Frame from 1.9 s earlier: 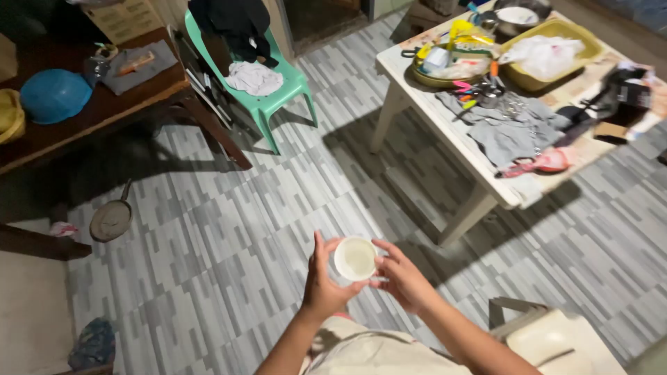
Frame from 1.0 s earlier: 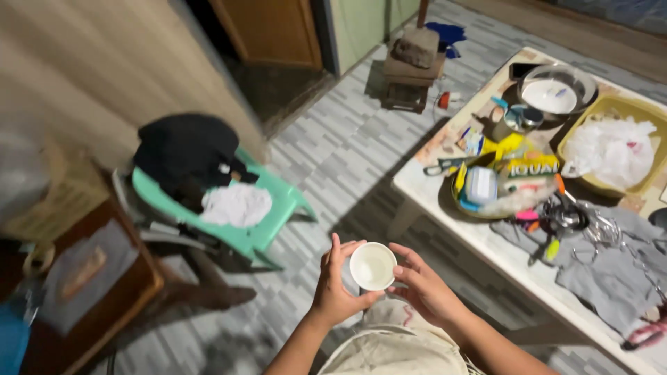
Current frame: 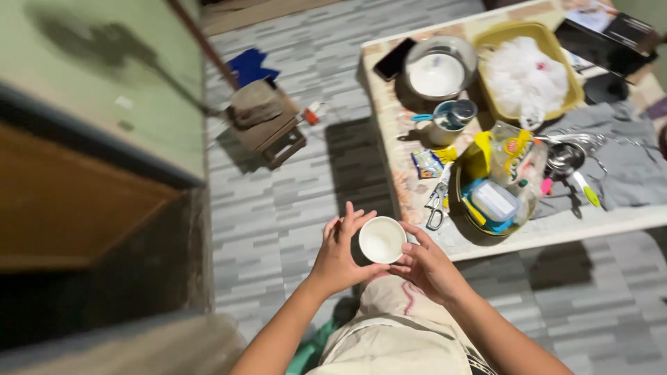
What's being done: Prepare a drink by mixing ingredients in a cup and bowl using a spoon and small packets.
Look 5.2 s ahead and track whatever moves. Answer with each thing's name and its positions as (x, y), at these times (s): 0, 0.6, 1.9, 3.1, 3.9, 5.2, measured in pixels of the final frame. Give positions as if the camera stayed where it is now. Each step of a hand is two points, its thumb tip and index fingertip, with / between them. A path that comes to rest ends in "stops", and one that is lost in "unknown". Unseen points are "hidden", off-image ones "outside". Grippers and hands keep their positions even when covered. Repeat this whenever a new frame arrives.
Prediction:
white paper cup: (382, 240) (444, 158) (473, 122) (495, 109) (496, 99) (507, 92)
steel measuring cup with blue handle: (460, 111) (460, 111) (469, 90) (469, 94) (474, 96) (472, 101)
left hand: (385, 271)/(350, 204) (401, 137)/(409, 113) (434, 97)/(440, 100) (433, 101)/(441, 104) (442, 107)/(450, 109) (439, 109)/(447, 111)
right hand: (406, 246)/(398, 225) (459, 170)/(464, 162) (474, 140)/(486, 143) (497, 125)/(511, 131) (499, 111)/(527, 122) (516, 105)/(532, 116)

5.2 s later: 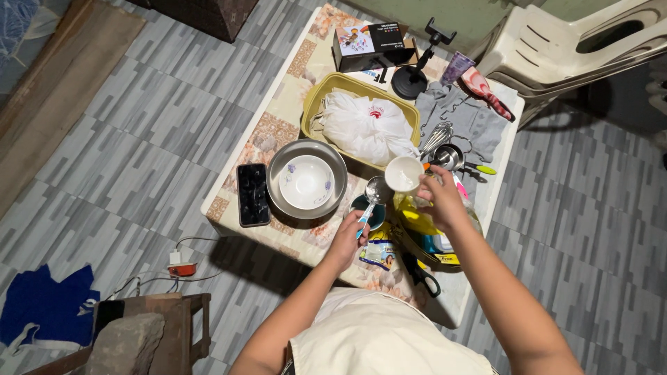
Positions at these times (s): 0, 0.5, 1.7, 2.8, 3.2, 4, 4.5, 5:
white paper cup: (404, 174) (385, 171) (363, 181) (368, 180) stops
steel measuring cup with blue handle: (376, 192) (346, 193) (340, 195) (353, 208) stops
left hand: (363, 224)/(368, 218) (330, 229)/(337, 221) (326, 233)/(334, 224) (336, 236)/(340, 233) (339, 236)/(344, 231) stops
right hand: (422, 179)/(430, 168) (401, 175)/(399, 173) (373, 183)/(366, 183) (435, 233)/(423, 228) (447, 244)/(431, 236) (456, 245)/(439, 236) (423, 261)/(421, 256) (409, 254)/(406, 251)

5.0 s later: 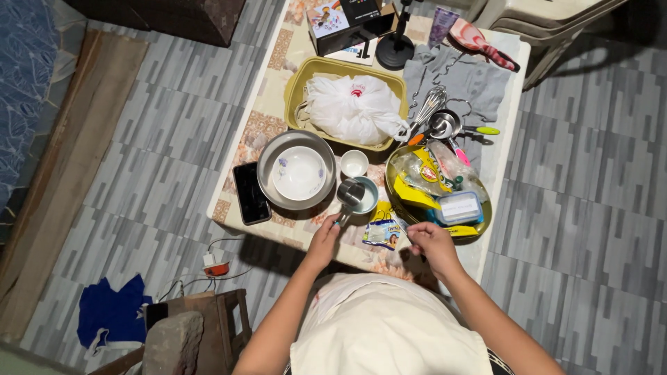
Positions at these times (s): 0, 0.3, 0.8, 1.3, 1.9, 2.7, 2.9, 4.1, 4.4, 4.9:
white paper cup: (354, 164) (354, 164) (349, 162) (349, 160) (358, 153) (362, 156) (361, 157) (389, 166) (373, 155) (362, 158)
steel measuring cup with blue handle: (350, 194) (349, 195) (332, 203) (327, 200) (342, 183) (361, 173) (360, 173) (359, 195) (349, 194) (341, 202)
left hand: (338, 226)/(341, 215) (336, 227)/(340, 215) (321, 237)/(328, 227) (316, 232)/(324, 222) (332, 215)/(339, 207) (352, 202)/(360, 196) (352, 204)/(360, 196) (344, 229)/(345, 209) (339, 227)/(342, 215) (331, 237)/(336, 226)
right hand: (411, 234)/(408, 231) (399, 213)/(397, 208) (342, 176)/(360, 155) (344, 175)/(360, 152) (366, 175)/(363, 132) (376, 166)/(363, 142) (378, 168)/(363, 141) (387, 185)/(394, 144) (370, 172)/(374, 131) (355, 171)/(371, 146)

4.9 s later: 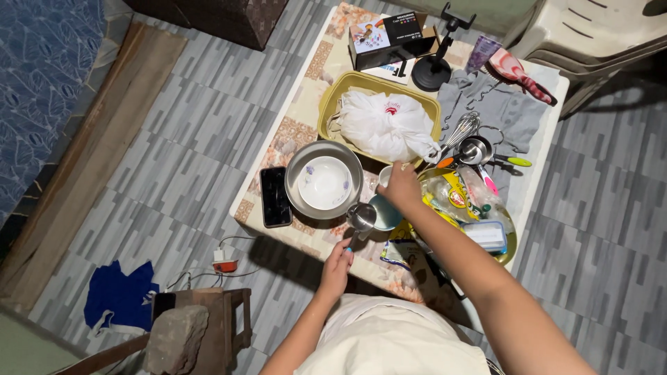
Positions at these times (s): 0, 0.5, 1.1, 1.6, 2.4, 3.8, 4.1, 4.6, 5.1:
steel measuring cup with blue handle: (362, 218) (365, 216) (393, 219) (384, 206) (389, 213) (524, 170) (505, 147) (501, 131) (529, 123)
nested steel measuring cups with orange and pink handles: (474, 151) (474, 151) (474, 151) (474, 151) (474, 151) (474, 149) (474, 150) (482, 135) (485, 127)
left hand: (349, 252)/(355, 241) (351, 249)/(358, 239) (374, 250)/(378, 238) (367, 238)/(370, 222) (365, 244)/(370, 225) (453, 159)/(456, 153) (455, 156)/(453, 155) (470, 150)/(463, 146) (478, 148)/(472, 146)
right hand: (379, 188)/(397, 166) (376, 187)/(398, 165) (425, 190)/(425, 185) (430, 283)/(431, 276) (415, 267)/(414, 261) (512, 197)/(515, 198) (498, 171)/(505, 170) (495, 162)/(502, 156) (520, 148)/(531, 143)

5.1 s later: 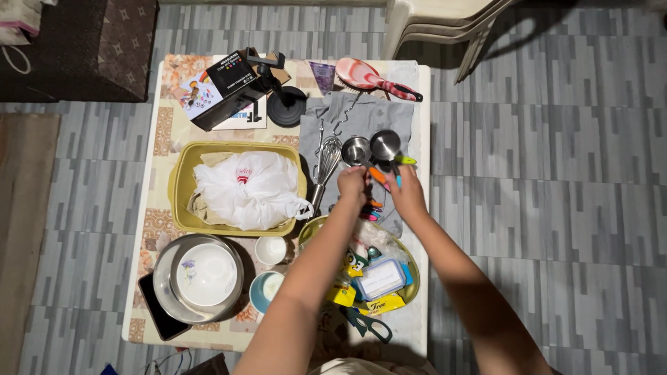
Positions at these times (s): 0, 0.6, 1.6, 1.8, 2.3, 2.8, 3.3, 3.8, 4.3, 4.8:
steel measuring cup with blue handle: (385, 147) (344, 180) (345, 193) (345, 193) (345, 193) (345, 193) hidden hidden hidden hidden
left hand: (364, 168)/(359, 166) (291, 199)/(295, 191) outside/(341, 363) outside (530, 362)/(557, 331) (645, 249)/(658, 209) outside outside outside outside
right hand: (386, 176)/(395, 166) (369, 204)/(362, 187) (390, 374)/(396, 348) outside/(405, 372) outside/(593, 371) outside outside outside outside outside

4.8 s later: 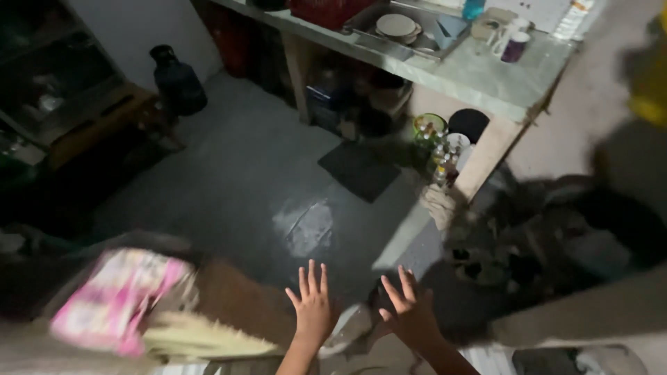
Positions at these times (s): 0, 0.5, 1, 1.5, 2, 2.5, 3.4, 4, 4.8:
metal spoon: hidden hidden hidden hidden hidden hidden outside outside (338, 81)
left hand: (340, 300)/(320, 266) (332, 172)/(326, 149) (303, 118)/(292, 106) (300, 49)/(294, 36) (294, 1)/outside outside outside outside (326, 75)/(330, 76)
right hand: (381, 312)/(383, 276) (364, 162)/(363, 142) (331, 101)/(329, 86) (312, 49)/(312, 38) outside outside outside outside (324, 85)/(331, 87)

